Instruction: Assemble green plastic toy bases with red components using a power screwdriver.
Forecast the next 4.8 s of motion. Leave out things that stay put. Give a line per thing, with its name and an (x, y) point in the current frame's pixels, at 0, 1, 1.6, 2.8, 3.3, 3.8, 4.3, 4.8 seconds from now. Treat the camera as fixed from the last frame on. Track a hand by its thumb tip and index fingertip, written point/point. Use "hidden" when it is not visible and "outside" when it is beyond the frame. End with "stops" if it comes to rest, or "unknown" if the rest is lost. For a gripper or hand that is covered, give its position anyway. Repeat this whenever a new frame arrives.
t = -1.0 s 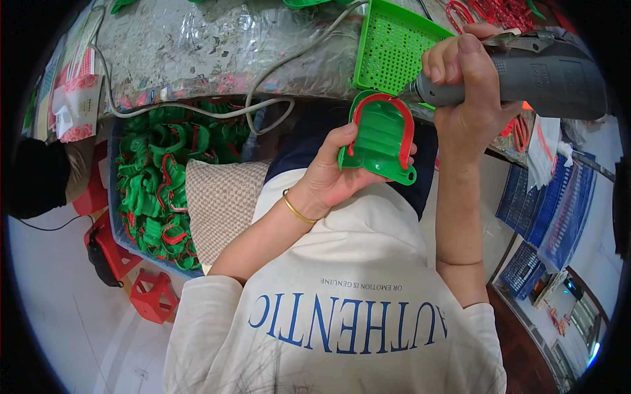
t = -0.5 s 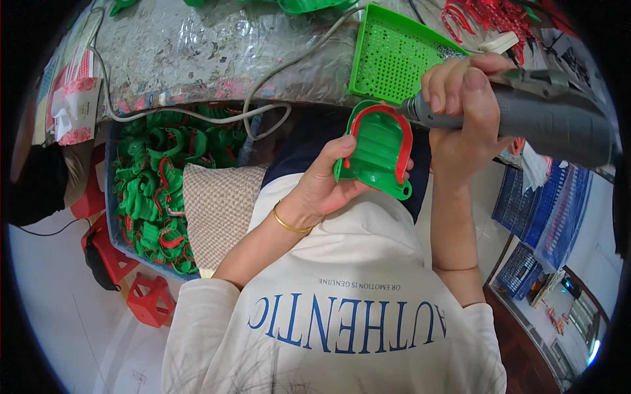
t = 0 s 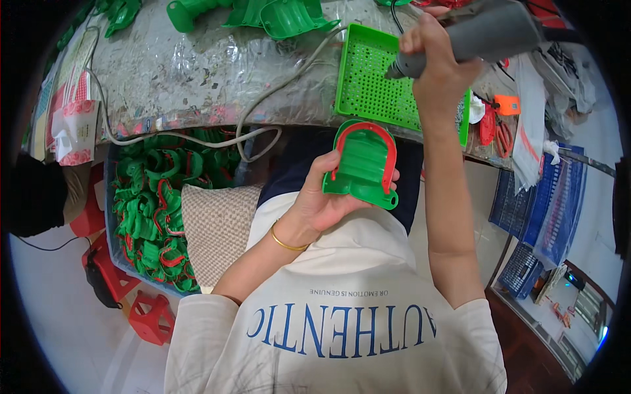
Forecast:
green plastic toy base with red U-shaped trim: (363, 164) (357, 152) (343, 137) (310, 130) (310, 130) (314, 128) (329, 137) (325, 142)
gray power screwdriver: (471, 41) (477, 48) (496, 117) (443, 62) (438, 64) (462, 78) (430, 93) (410, 104)
left hand: (338, 147)/(384, 149) (325, 137)/(378, 138) (311, 129)/(358, 117) (272, 125)/(324, 110) (273, 124)/(325, 110) (274, 122)/(329, 109) (292, 122)/(342, 109) (295, 124)/(343, 110)
right hand: (435, 18)/(438, 9) (450, 12)/(453, 6) (457, 87)/(442, 62) (388, 51)/(392, 40) (389, 50)/(392, 43) (419, 49)/(422, 35) (357, 66)/(344, 35) (349, 81)/(338, 65)

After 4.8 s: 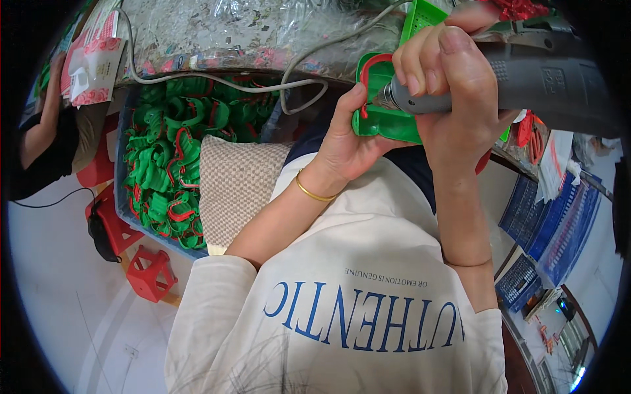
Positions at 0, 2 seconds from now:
left hand: (356, 77)/(402, 76) (214, 236)/(214, 229)

